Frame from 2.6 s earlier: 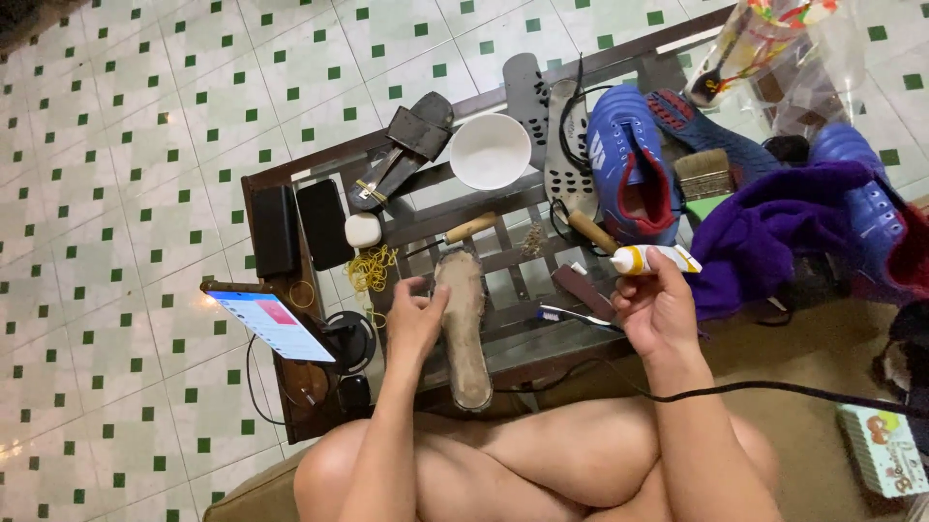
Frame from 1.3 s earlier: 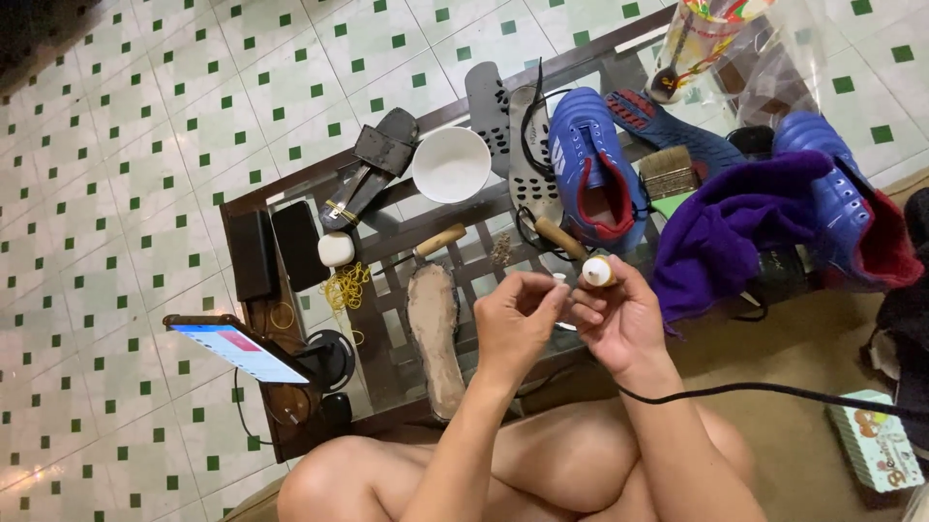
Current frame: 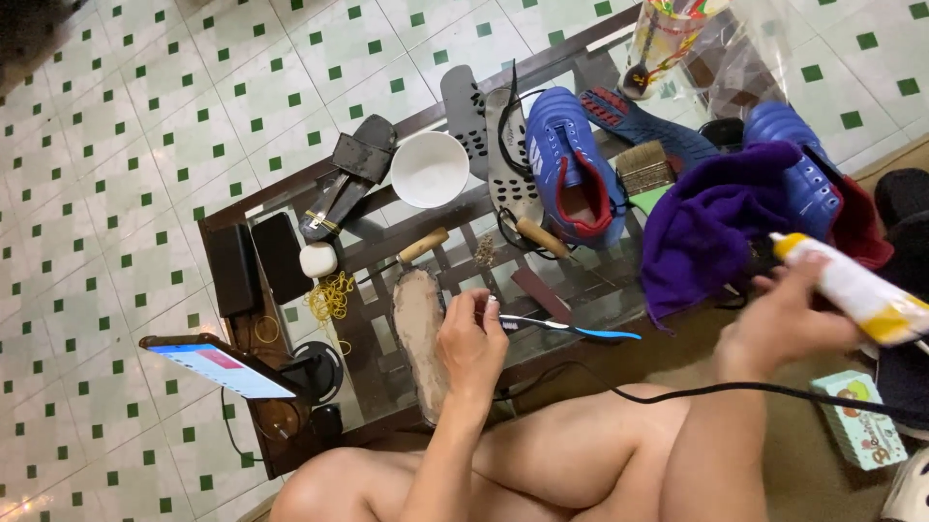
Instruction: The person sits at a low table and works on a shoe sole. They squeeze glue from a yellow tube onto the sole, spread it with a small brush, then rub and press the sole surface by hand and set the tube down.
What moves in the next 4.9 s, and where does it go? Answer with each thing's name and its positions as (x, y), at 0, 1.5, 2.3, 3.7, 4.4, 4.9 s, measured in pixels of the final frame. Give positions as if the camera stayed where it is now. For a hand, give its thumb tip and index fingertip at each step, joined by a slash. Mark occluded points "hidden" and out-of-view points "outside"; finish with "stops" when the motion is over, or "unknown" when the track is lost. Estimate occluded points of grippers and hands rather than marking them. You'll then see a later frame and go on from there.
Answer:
yellow and white glue tube: (853, 287) (592, 276) (593, 276) (607, 271) stops
small white tube cap: (492, 300) (552, 303) (555, 303) (550, 306) (543, 306) (546, 295)
left hand: (489, 308)/(486, 294) (550, 307)/(544, 298) (552, 311)/(548, 301) (542, 316)/(541, 305) (533, 318)/(532, 308) (533, 301)/(543, 292)
right hand: (823, 257)/(846, 280) (608, 260)/(573, 287) (606, 260)/(575, 285) (605, 269)/(583, 281) (599, 269)/(591, 270) (588, 271)/(586, 275)

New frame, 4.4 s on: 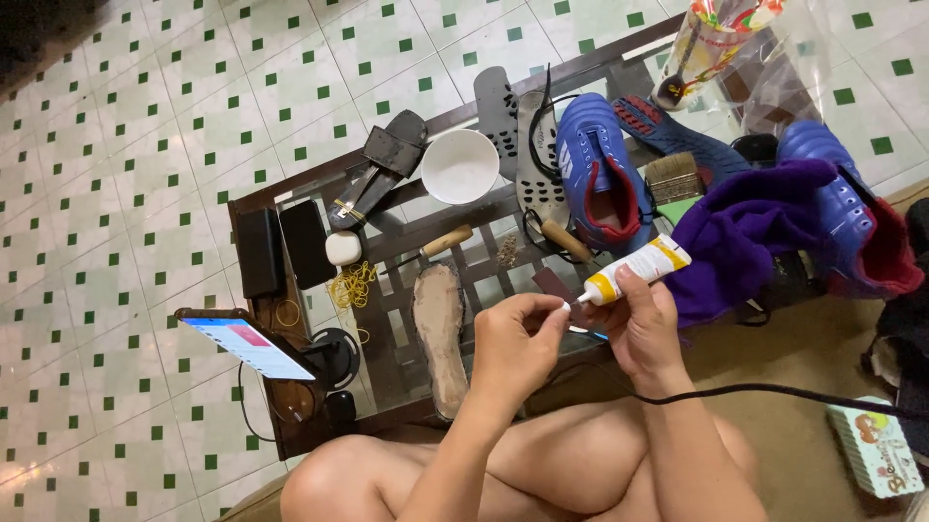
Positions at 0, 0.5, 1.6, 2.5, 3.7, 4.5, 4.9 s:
yellow and white glue tube: (636, 270) (631, 272) (617, 274) stops
tan shoe sole: (441, 339) (441, 339) (441, 339) (450, 348) (455, 349) (445, 359) (451, 356)
small white tube cap: (566, 306) (570, 296) (564, 286) (562, 266) stops
left hand: (560, 316)/(559, 306) (561, 299)/(572, 290) (561, 292)/(560, 290) (450, 324)/(435, 315) (485, 348)/(461, 310) (481, 353)/(463, 316) (480, 350)/(463, 317)
right hand: (626, 272)/(616, 273) (615, 274)/(611, 278) (610, 266)/(599, 281) (515, 315)/(506, 308) (495, 332)/(508, 351) stops

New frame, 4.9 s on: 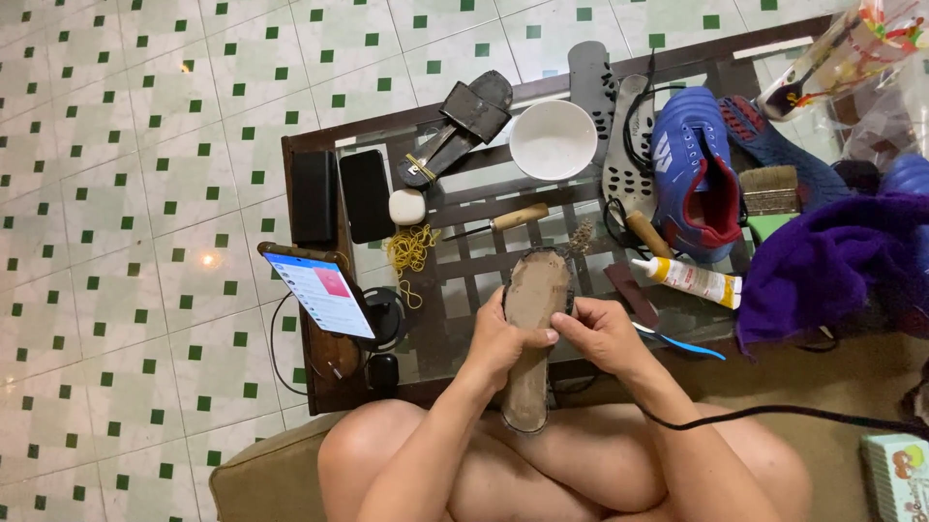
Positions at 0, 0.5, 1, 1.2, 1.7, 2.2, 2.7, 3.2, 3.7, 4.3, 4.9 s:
tan shoe sole: (531, 338) (518, 330) (514, 331) (514, 330) (521, 336) (517, 334) (516, 331) (517, 321) stops
blue and white toothbrush: (658, 335) (639, 323) (643, 330) (647, 329) (616, 302) (621, 317) (603, 342) (602, 310) (591, 327) (571, 310) (595, 324)
left hand: (560, 335)/(535, 299) (546, 320)/(518, 290) (537, 316)/(509, 289) (536, 313)/(508, 288) (545, 319)/(523, 295) (541, 317)/(516, 296) (537, 313)/(513, 295) (528, 321)/(496, 289) (526, 320)/(479, 279) stops
right hand: (558, 319)/(572, 340) (627, 297)/(638, 288) (618, 303)/(628, 294) (628, 333)/(633, 323) (610, 299)/(593, 306) (605, 299)/(599, 325) (575, 356)/(576, 351) (567, 321)/(571, 317) (555, 318)/(558, 313) (543, 312)/(546, 315) (558, 312)/(561, 311)

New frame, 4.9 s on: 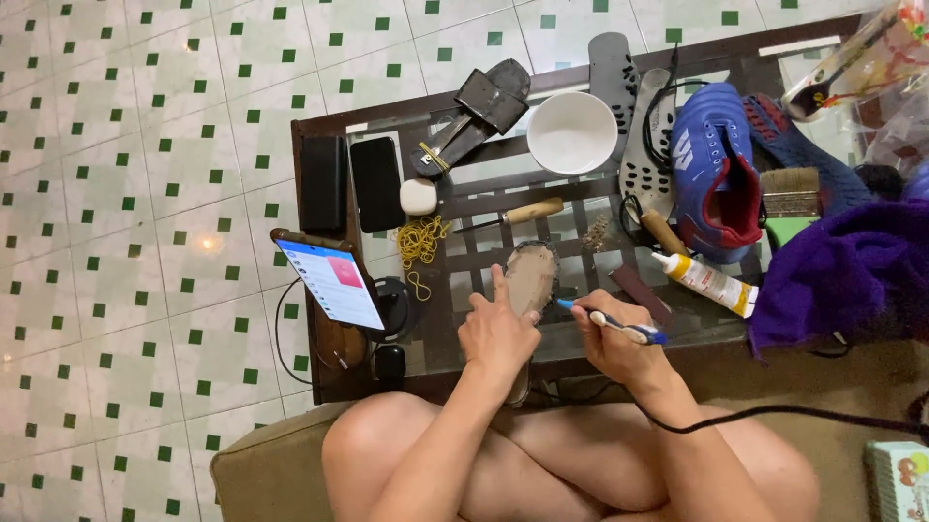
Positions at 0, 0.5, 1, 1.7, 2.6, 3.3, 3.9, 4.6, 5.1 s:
blue and white toothbrush: (610, 320) (598, 301) (612, 318) (595, 299) (605, 310) (590, 306) (583, 316) (597, 328) (618, 337)
left hand: (535, 314)/(492, 270) (535, 314)/(494, 270) (535, 314)/(492, 270) (533, 314)/(493, 270) (533, 316)/(491, 272) (530, 312)/(492, 269) (518, 307)/(494, 266) stops
right hand: (571, 307)/(573, 306) (566, 298)/(570, 297) (571, 302)/(578, 303) (562, 298)/(566, 298) (569, 304)/(574, 305) (556, 307)/(559, 307) (551, 315)/(555, 310) (555, 321)/(557, 315) (571, 319)/(564, 308)

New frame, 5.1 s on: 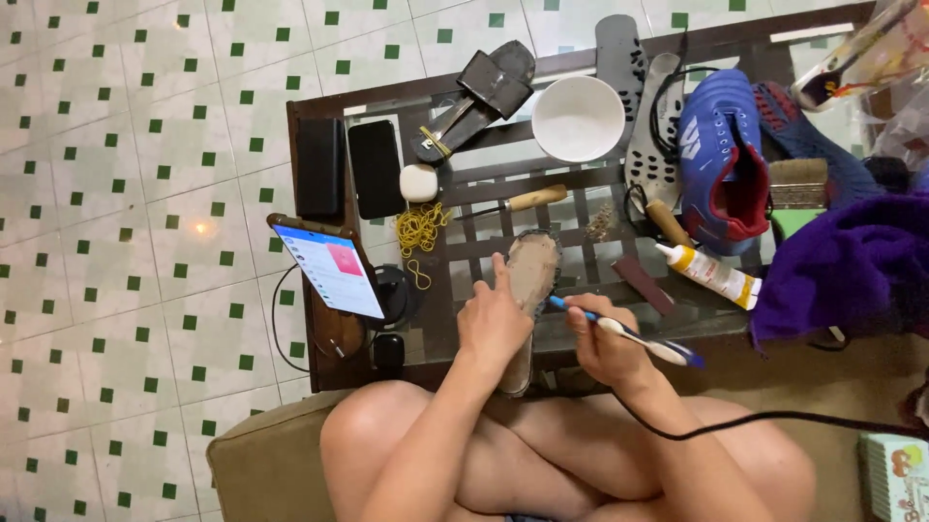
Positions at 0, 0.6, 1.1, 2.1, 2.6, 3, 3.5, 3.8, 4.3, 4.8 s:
blue and white toothbrush: (620, 331) (624, 317) (619, 305) (647, 294) (635, 299) (622, 290) (634, 296) (622, 285) (634, 295) (615, 298)
left hand: (518, 301)/(493, 258) (519, 302)/(494, 260) (518, 303)/(493, 262) (523, 297)/(497, 257) (533, 300)/(500, 259) (535, 300)/(504, 258) (536, 302)/(507, 258) (536, 300)/(507, 257) (560, 302)/(508, 260) (549, 302)/(507, 259)
right hand: (572, 312)/(566, 300) (580, 296)/(567, 286) (574, 293)/(567, 291) (597, 287)/(590, 287) (592, 285)/(589, 283) (582, 283)/(581, 283) (590, 279)/(585, 278) (584, 279)/(582, 281) (591, 287)/(583, 290) (576, 295)/(576, 304)

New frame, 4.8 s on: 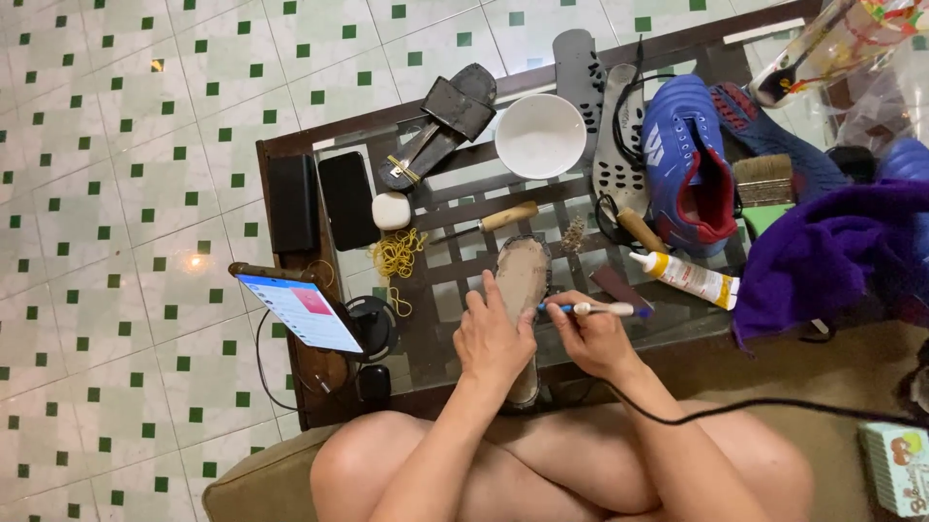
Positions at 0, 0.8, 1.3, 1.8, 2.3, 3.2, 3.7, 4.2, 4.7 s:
blue and white toothbrush: (591, 307) (608, 320) (605, 327) (598, 300) (595, 292) (595, 291) (593, 285) (602, 282) (608, 290)
right hand: (551, 307)/(554, 317) (566, 304)/(558, 297) (562, 307)/(554, 300) (559, 290)/(556, 290) (558, 291)/(555, 293) (554, 290)/(549, 291) (550, 279)/(548, 279) (560, 277)/(555, 278) (561, 280)/(553, 279)

